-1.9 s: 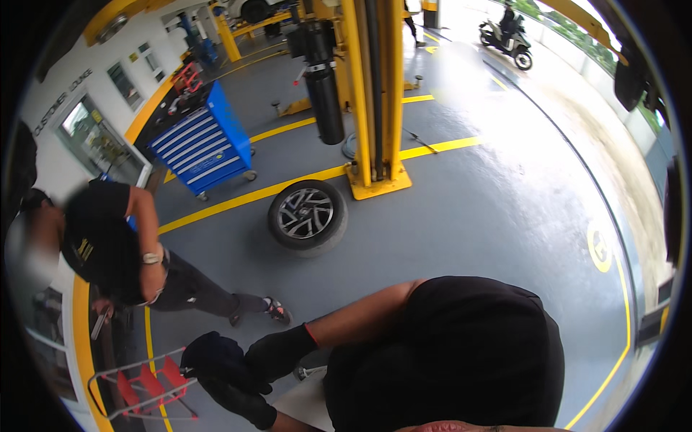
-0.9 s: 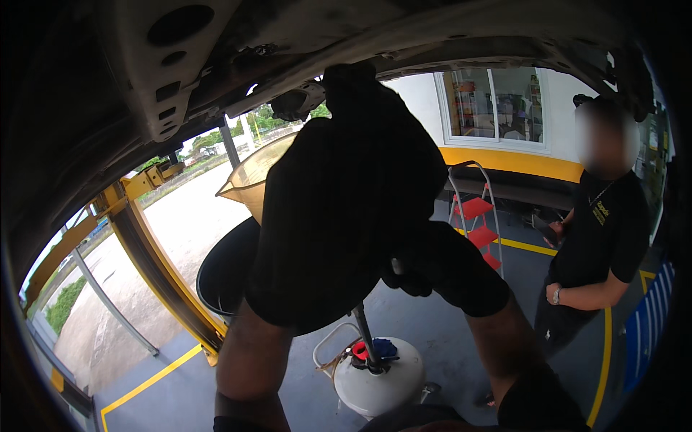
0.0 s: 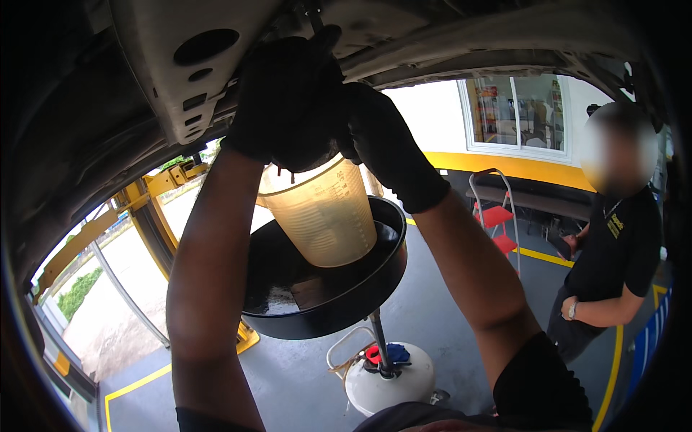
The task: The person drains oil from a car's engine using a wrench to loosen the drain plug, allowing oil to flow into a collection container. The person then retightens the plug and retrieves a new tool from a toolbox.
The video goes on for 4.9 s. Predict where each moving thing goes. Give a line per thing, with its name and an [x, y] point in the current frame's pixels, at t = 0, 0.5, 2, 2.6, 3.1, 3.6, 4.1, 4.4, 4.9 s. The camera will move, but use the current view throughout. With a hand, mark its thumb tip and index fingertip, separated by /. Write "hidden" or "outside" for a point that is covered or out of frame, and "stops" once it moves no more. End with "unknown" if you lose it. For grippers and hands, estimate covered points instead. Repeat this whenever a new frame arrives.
black rag: [305, 140] [289, 134] [313, 127] [299, 127] [299, 130] [304, 125] [298, 129] [301, 124] [286, 123]
left hand: [330, 83]/[337, 45] [322, 83]/[329, 47] [338, 45]/[329, 45] [326, 52]/[327, 42] [320, 47]/[324, 34] [319, 37]/[330, 37] [324, 64]/[336, 45] [326, 54]/[330, 39] [319, 54]/[321, 38]
right hand: [336, 125]/[328, 119] [329, 104]/[324, 112] [352, 108]/[351, 101] [358, 86]/[339, 97] [343, 101]/[337, 105] [336, 108]/[336, 101] [345, 104]/[335, 107] [333, 103]/[337, 94] [332, 107]/[323, 108]

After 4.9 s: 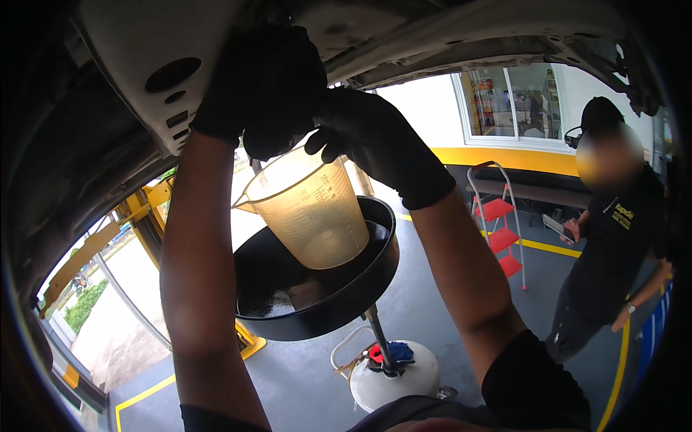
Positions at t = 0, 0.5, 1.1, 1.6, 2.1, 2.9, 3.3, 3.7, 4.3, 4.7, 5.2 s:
metal socket extension bar: hidden hidden hidden hidden hidden [416, 189] [418, 357] [396, 378] [418, 388] [445, 385] [445, 348]
black rag: [272, 132] [288, 129] [283, 124] [290, 119] [286, 124] [238, 322] [325, 407] [373, 397] [361, 368] [364, 373] [389, 368]
left hand: [300, 60]/[302, 45] [286, 37]/[299, 35] [284, 33]/[297, 35] [297, 44]/[303, 29] [303, 41]/[293, 42] [330, 224]/[316, 194] [347, 381]/[347, 367] [374, 372]/[375, 366] [369, 351]/[370, 352] [353, 346]/[362, 347] [389, 345]/[392, 338]
right hand: [312, 114]/[304, 115] [335, 100]/[322, 110] [319, 105]/[314, 106] [321, 92]/[322, 87] [309, 93]/[310, 99] [420, 208]/[413, 193] [431, 364]/[427, 362] [415, 377]/[409, 383] [431, 394]/[427, 397] [461, 387]/[453, 395] [414, 380]/[405, 379]

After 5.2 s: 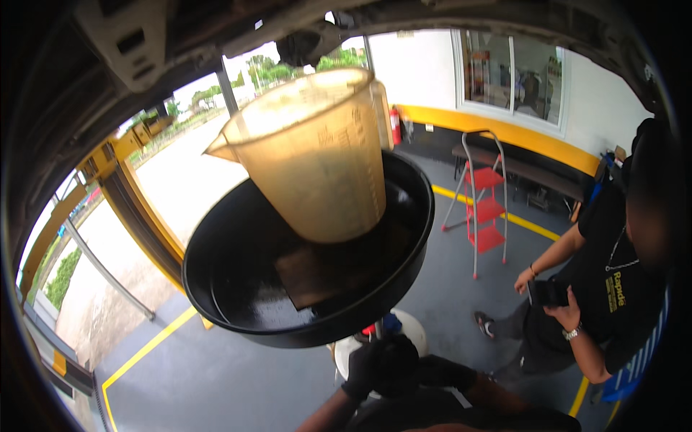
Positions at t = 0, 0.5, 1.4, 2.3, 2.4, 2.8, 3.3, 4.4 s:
metal socket extension bar: [461, 341] [499, 261] hidden outside outside hidden hidden hidden
black rag: [396, 362] [450, 380] outside [359, 15] [358, 16] [362, 17] [383, 16] [422, 30]
left hand: [395, 335]/[398, 326] [446, 315]/[452, 263] unknown
right hand: [416, 368]/[404, 364] [515, 278]/[481, 291] outside outside outside outside outside [474, 8]/outside

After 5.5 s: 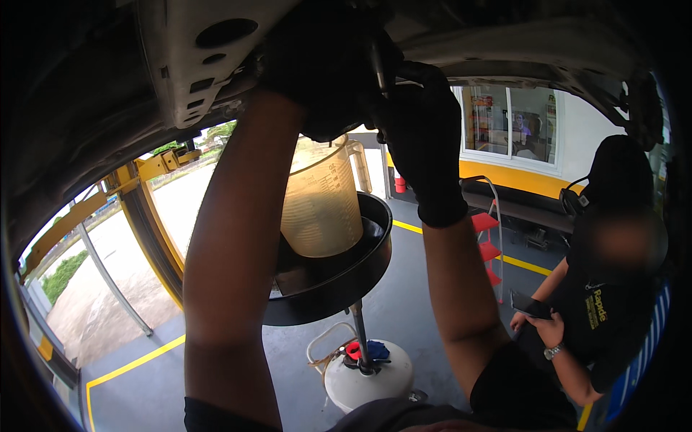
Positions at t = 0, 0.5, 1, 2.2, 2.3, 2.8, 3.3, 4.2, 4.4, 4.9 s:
metal socket extension bar: [378, 70] [373, 66] [406, 68] [390, 91] [411, 73] [399, 56] [397, 57] [396, 42] [392, 41] [399, 40]
black rag: [335, 113] [340, 132] [372, 118] [404, 238] [454, 223] [452, 190] [451, 188] [444, 192] [441, 189] [453, 188]
left hand: [376, 17]/[355, 21] [372, 75]/[382, 37] [407, 34]/[400, 21] [397, 153]/[382, 144] [429, 135]/[408, 124] [438, 113]/[419, 94] [451, 118]/[420, 83] [446, 108]/[403, 76] [442, 107]/[401, 78] [446, 109]/[411, 79]
right hand: [361, 100]/[385, 81] [368, 108]/[385, 82] [415, 84]/[402, 85] [387, 65]/[376, 59] [397, 56]/[387, 53] [403, 58]/[396, 71] [400, 71]/[402, 79] [389, 69]/[393, 66] [395, 80]/[391, 69] [397, 79]/[390, 72]

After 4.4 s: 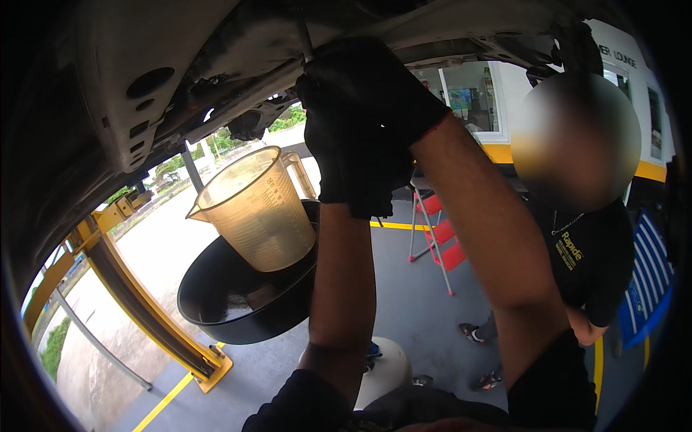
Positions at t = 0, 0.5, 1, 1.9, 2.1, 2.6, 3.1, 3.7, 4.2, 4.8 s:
metal socket extension bar: [306, 45] [312, 42] [310, 42] [307, 42] [307, 44] [319, 49] [312, 50] [308, 42] [311, 59] [416, 243]
black rag: [378, 173] [389, 169] [390, 173] [382, 175] [384, 177] [395, 174] [392, 174] [384, 174] [376, 184] [396, 325]
left hand: [364, 96]/[321, 77] [367, 96]/[331, 77] [359, 94]/[340, 82] [377, 106]/[343, 74] [371, 102]/[326, 74] [369, 101]/[343, 83] [372, 108]/[344, 84] [368, 93]/[335, 76] [352, 111]/[328, 99] [399, 286]/[379, 254]
right hand: [312, 81]/[308, 71] [313, 79]/[306, 74] [311, 79]/[305, 70] [304, 77]/[307, 77] [305, 85]/[304, 75] [311, 80]/[308, 75] [322, 89]/[310, 76] [312, 81]/[300, 67] [310, 91]/[299, 71] [410, 277]/[413, 262]

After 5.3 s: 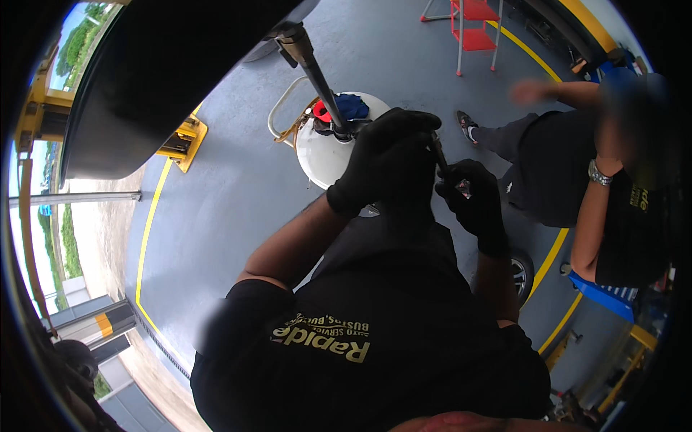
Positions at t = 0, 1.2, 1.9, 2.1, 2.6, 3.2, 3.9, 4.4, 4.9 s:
metal socket extension bar: [441, 160] [398, 184] [413, 149] [418, 137] hidden hidden hidden hidden hidden
black rag: [409, 194] [320, 147] [410, 159] [396, 139] [537, 73] hidden hidden hidden hidden
left hand: [422, 142]/[434, 123] [316, 113]/[316, 112] [406, 130]/[400, 130] [399, 118]/[399, 108] unknown
right hand: [442, 189]/[448, 178] [405, 199]/[406, 203] [426, 166]/[424, 174] [438, 156]/[427, 159] unknown

